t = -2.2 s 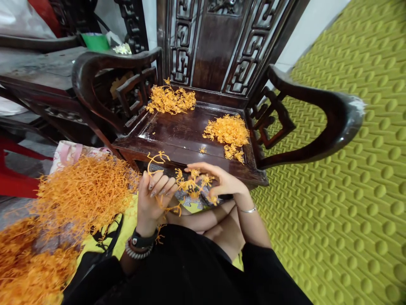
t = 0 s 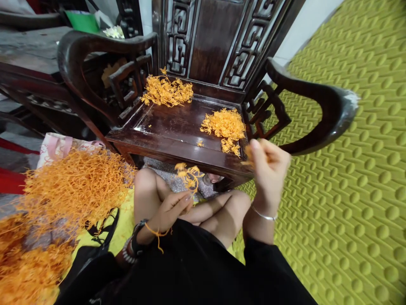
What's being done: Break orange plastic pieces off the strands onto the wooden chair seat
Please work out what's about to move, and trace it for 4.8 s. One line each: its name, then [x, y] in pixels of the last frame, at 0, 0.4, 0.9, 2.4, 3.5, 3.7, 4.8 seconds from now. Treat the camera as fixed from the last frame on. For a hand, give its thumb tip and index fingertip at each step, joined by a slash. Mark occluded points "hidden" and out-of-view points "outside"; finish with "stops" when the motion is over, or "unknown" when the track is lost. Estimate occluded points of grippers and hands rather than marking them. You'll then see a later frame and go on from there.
orange plastic branched strand: [188, 182] [181, 180] [195, 180] [167, 190] [155, 224] [126, 194] hidden
handful of orange plastic pieces: [249, 156] [232, 138] hidden hidden hidden hidden hidden
left hand: [190, 197]/[184, 214] [169, 188]/[170, 210] [193, 188]/[182, 203] [156, 181]/[153, 200] [149, 201]/[131, 216] [119, 187]/[105, 205] [98, 190]/[93, 204]
right hand: [260, 139]/[262, 160] [232, 135]/[232, 134] [196, 153]/[193, 165] [204, 146]/[196, 146] [353, 195]/[292, 205] [318, 175]/[273, 194] [299, 165]/[276, 185]

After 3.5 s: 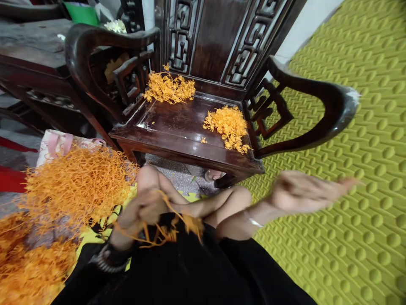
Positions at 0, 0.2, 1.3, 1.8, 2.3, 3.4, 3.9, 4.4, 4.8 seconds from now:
orange plastic branched strand: [166, 219] [135, 191] hidden hidden hidden hidden hidden hidden hidden
orange plastic branched strand: hidden hidden hidden hidden hidden [181, 58] [177, 42] outside [189, 115]
handful of orange plastic pieces: hidden hidden [312, 186] [232, 138] hidden hidden hidden hidden hidden
left hand: [161, 196]/[142, 212] [127, 184]/[114, 202] [105, 187]/[100, 201] unknown
right hand: [355, 187]/[297, 198] [325, 168]/[280, 188] [311, 158]/[286, 178] [228, 132]/[232, 133] [222, 137]/[234, 125] [171, 83]/[181, 84] [168, 82]/[183, 80] unknown

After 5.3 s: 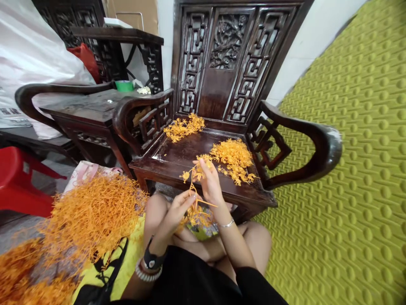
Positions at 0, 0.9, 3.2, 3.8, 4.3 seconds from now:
orange plastic branched strand: [195, 193] [204, 214] [176, 212] [182, 211] [178, 209]
left hand: [195, 193]/[198, 200] [199, 218]/[196, 233] [167, 192]/[168, 206] [171, 193]/[173, 206] [169, 201]/[172, 207]
right hand: [201, 160]/[203, 160] [230, 165]/[222, 180] [200, 160]/[202, 159] [230, 183]/[189, 167] [188, 186]/[181, 182]

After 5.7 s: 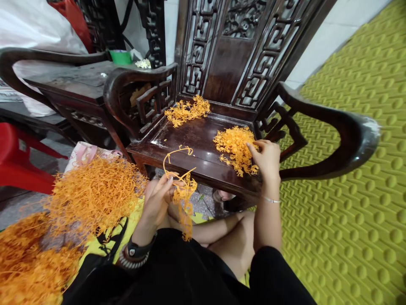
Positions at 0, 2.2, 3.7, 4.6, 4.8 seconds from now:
orange plastic branched strand: [183, 193] [209, 207] [199, 219] [210, 231] [211, 225]
left hand: [173, 179]/[174, 177] [208, 203]/[210, 209] [201, 205]/[192, 215] [213, 218]/[201, 230] [205, 220]/[192, 236]
right hand: [246, 143]/[246, 146] [218, 190]/[213, 183] [209, 196]/[194, 194] [232, 185]/[226, 205] [235, 185]/[227, 209]

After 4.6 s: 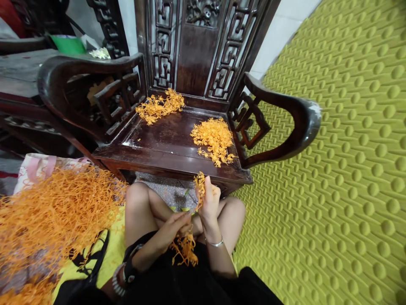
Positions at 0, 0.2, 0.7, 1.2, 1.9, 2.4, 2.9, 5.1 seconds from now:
orange plastic branched strand: [192, 225] [190, 221] [160, 235] [168, 215] [173, 224] [175, 235] [172, 245] [186, 213]
left hand: [193, 211]/[184, 225] [184, 216]/[174, 235] [161, 216]/[151, 234] [171, 203]/[161, 219] [179, 207]/[168, 218] [177, 215]/[166, 233] [170, 234]/[156, 250] [154, 191]/[161, 195]
right hand: [209, 176]/[206, 195] [208, 176]/[205, 200] [272, 125]/[261, 153] [217, 139]/[223, 138] [182, 178]/[160, 169] [222, 157]/[208, 188] unknown

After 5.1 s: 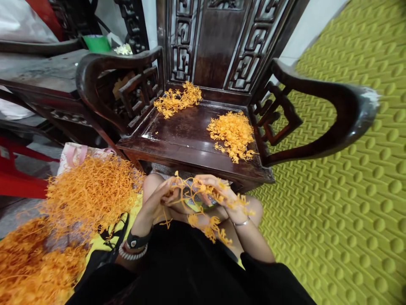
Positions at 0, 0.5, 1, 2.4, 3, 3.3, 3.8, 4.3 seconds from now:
orange plastic branched strand: [202, 206] [198, 205] [202, 187] [179, 182] [196, 184] [211, 198] [233, 220] [196, 206]
left hand: [172, 182]/[178, 187] [164, 185]/[174, 179] [192, 203]/[190, 189] [194, 197]/[195, 205] [195, 196]/[194, 210] [204, 203]/[194, 222] [209, 232]/[192, 245] [183, 208]/[171, 229]
right hand: [201, 182]/[198, 188] [190, 187]/[187, 181] unknown

